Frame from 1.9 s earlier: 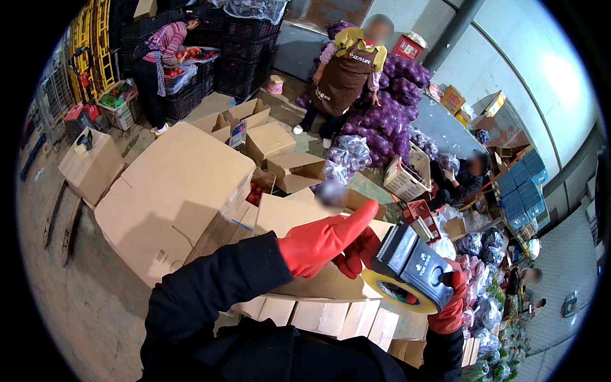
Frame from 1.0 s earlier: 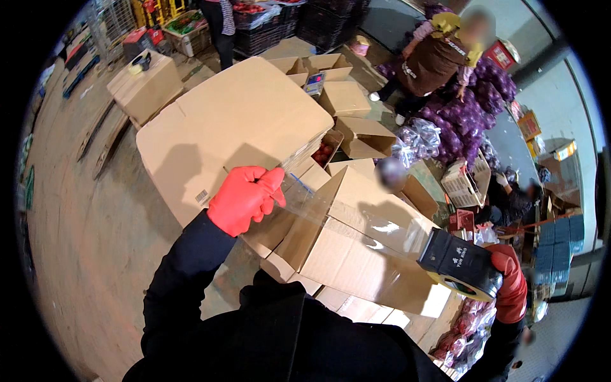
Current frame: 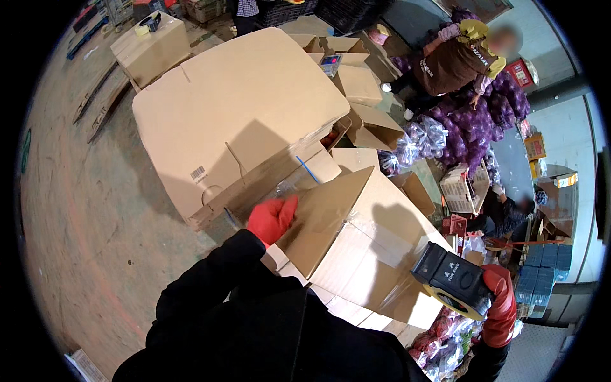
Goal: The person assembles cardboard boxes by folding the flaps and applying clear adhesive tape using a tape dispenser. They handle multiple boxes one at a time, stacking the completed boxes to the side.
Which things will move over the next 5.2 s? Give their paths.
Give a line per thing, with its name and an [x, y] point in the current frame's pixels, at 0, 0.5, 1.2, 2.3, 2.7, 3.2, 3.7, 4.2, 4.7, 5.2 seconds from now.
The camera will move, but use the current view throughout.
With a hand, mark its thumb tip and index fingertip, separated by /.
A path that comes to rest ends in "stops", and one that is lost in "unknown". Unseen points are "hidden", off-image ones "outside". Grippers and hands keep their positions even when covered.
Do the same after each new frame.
black tape dispenser with clear tape roll: [452, 282] [445, 269] [452, 309] [362, 305] [378, 308] stops
brown cardboard box: [363, 248] [388, 252] [386, 253] [366, 242] [402, 260] [310, 228] [430, 133] [391, 108] stops
brown cardboard box with barcode: [239, 117] [239, 117] [239, 117] [239, 117] [239, 117] [239, 117] [239, 117] [239, 117] [232, 120] [283, 134]
left hand: [300, 206]/[294, 219] [360, 261]/[383, 181] [350, 268]/[385, 219] [353, 245]/[363, 188] [332, 245]/[380, 208] [238, 176]/[235, 186] [289, 128]/[277, 106] [182, 204]/[173, 206] [231, 233]/[209, 215] [246, 226]/[258, 194]
right hand: [499, 276]/[483, 277] [495, 263]/[470, 257] [469, 310]/[466, 304] [352, 295]/[356, 304] [427, 289]/[437, 265] [347, 281]/[343, 269] [423, 242]/[423, 229] [367, 248]/[362, 243] [265, 188]/[263, 193] [328, 181]/[323, 179]

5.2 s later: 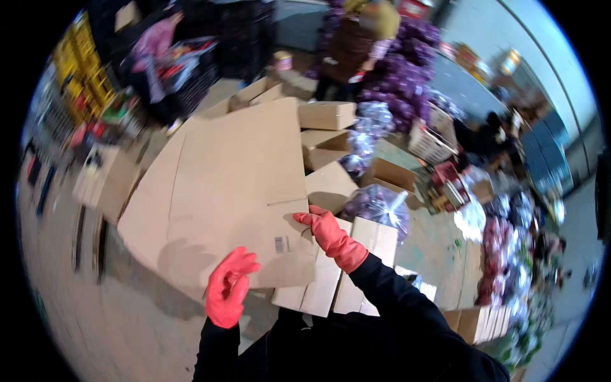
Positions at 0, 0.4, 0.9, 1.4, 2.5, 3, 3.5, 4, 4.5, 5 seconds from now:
brown cardboard box with barcode: [243, 196] [389, 226] [403, 259] [416, 248] [413, 270] [392, 256] [407, 251] [393, 252] [390, 257] [405, 261]
left hand: [244, 279]/[240, 252] [396, 216]/[385, 168] [424, 215]/[410, 174] [398, 241]/[411, 177] [354, 256]/[358, 257] [361, 268]/[352, 268] [313, 291]/[312, 255] [311, 240]/[306, 199] [340, 248]/[372, 185] [367, 254]/[389, 212]
right hand: [297, 214]/[294, 214] [417, 250]/[406, 244] [427, 258]/[413, 238] [443, 234]/[463, 201] [463, 271]/[464, 282] [421, 284]/[432, 289] [418, 276]/[429, 294] [458, 218]/[453, 223] [402, 293]/[418, 240] [427, 303]/[464, 279]

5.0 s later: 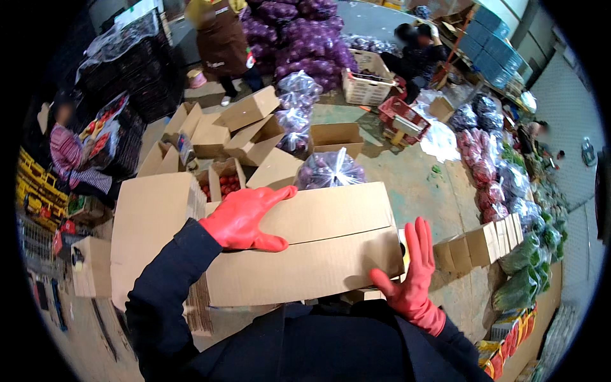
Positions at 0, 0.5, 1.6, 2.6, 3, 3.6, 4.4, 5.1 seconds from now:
black tape dispenser with clear tape roll: [404, 256] [404, 256] [393, 241] [390, 183] [279, 229] [325, 202] [307, 211] [304, 215]
brown cardboard box with barcode: [304, 244] [306, 212] [314, 219] [326, 224] [318, 247] [308, 246] stops
left hand: [281, 244]/[289, 190] [290, 217]/[273, 167] [292, 259]/[273, 196] [326, 246]/[290, 194] [317, 235]/[306, 198] [309, 148]/[310, 171] [298, 201]/[300, 206] [289, 208]/[287, 202]
right hand: [376, 270]/[411, 227] [379, 151]/[378, 143] [382, 239]/[392, 245] [460, 155]/[418, 158] [405, 161]/[365, 170] [406, 164]/[395, 166] [413, 156]/[390, 171] [412, 146]/[384, 166]

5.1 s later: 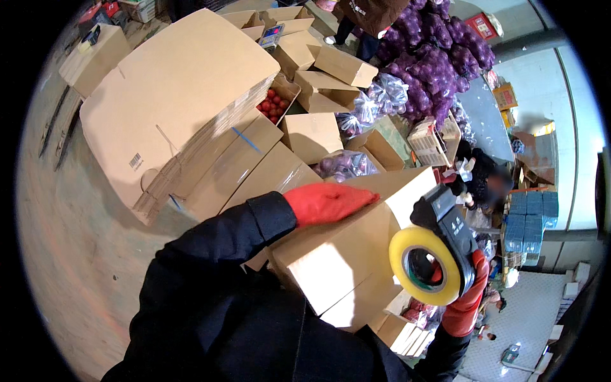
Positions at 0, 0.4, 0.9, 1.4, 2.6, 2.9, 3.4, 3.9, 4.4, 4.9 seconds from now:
black tape dispenser with clear tape roll: [432, 250] [432, 226] [426, 292] [410, 339] [420, 338] [390, 325] [378, 285] [373, 299] [431, 307] [440, 290]
brown cardboard box with barcode: [348, 248] [346, 249] [386, 263] [397, 269] [402, 261] [401, 261] [393, 253] [376, 231] [378, 249] [365, 229]
left hand: [349, 193]/[345, 183] [389, 342]/[398, 287] [363, 284]/[368, 236] [355, 281]/[368, 233] [351, 290]/[371, 241] [351, 291]/[370, 244] [340, 277]/[368, 231] [296, 255]/[345, 220] [303, 248]/[338, 213] [453, 232]/[416, 285]
right hand: [480, 254]/[446, 242] [475, 211]/[445, 207] [464, 278]/[445, 266] [431, 346]/[423, 337] [443, 352]/[439, 339] [407, 331]/[397, 328] [392, 283]/[379, 282] [390, 296]/[380, 292] [454, 328]/[436, 305] [460, 320]/[449, 286]

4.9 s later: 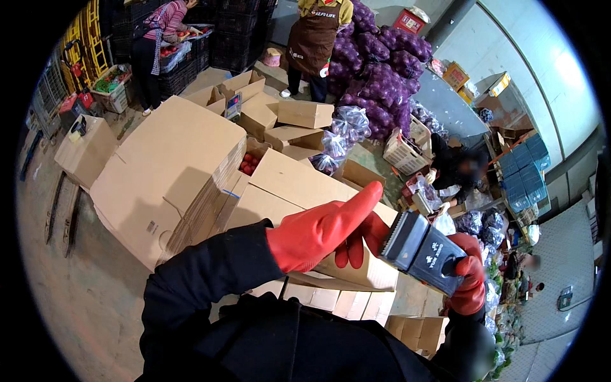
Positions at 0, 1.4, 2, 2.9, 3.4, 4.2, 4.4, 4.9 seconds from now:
black tape dispenser with clear tape roll: [425, 253] [415, 254] [399, 275] [406, 285] [423, 269] [419, 271] [416, 285] [435, 288]
left hand: [368, 183]/[382, 245] [409, 203]/[406, 193] [431, 240]/[404, 227] [391, 111]/[365, 134] [377, 256]/[382, 217] [334, 251]/[340, 239] [330, 268]/[337, 257] [344, 282]/[345, 273]
right hand: [455, 269]/[435, 248] [423, 263]/[397, 248] [429, 259]/[396, 246] [458, 287]/[423, 280] [470, 255]/[439, 244] [454, 276]/[431, 264] [454, 311]/[449, 268] [423, 357]/[456, 288]

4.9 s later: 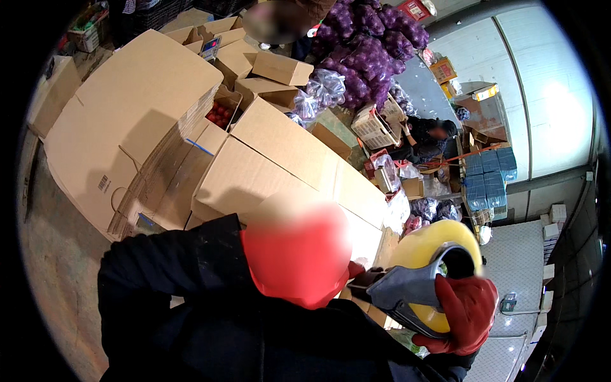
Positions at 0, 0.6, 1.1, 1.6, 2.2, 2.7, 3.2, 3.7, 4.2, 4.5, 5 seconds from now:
black tape dispenser with clear tape roll: [422, 279] [421, 290] [406, 290] [376, 271] [385, 261] [372, 222] [388, 230] [383, 229] [382, 226] [390, 229] [376, 223]
brown cardboard box with barcode: [291, 181] [291, 181] [291, 181] [291, 181] [291, 181] [310, 221] [319, 232] [316, 233] [290, 217] [302, 224] [295, 217]
left hand: [328, 263]/[331, 254] [345, 257]/[359, 238] [369, 261]/[389, 227] [394, 261]/[384, 230] [301, 227]/[328, 214] [273, 172]/[289, 170] [290, 166]/[298, 158] [301, 157]/[303, 146] [261, 142]/[301, 119] [281, 148]/[314, 132] [259, 161]/[281, 152]
right hand: [408, 345]/[442, 282] [416, 327]/[435, 294] [429, 290]/[404, 273] [419, 270]/[385, 254] [423, 265]/[399, 257] [395, 213]/[370, 215] [414, 222]/[383, 210] [409, 216]/[377, 214] [408, 214]/[375, 214] [414, 216]/[381, 217] [401, 213]/[370, 216]

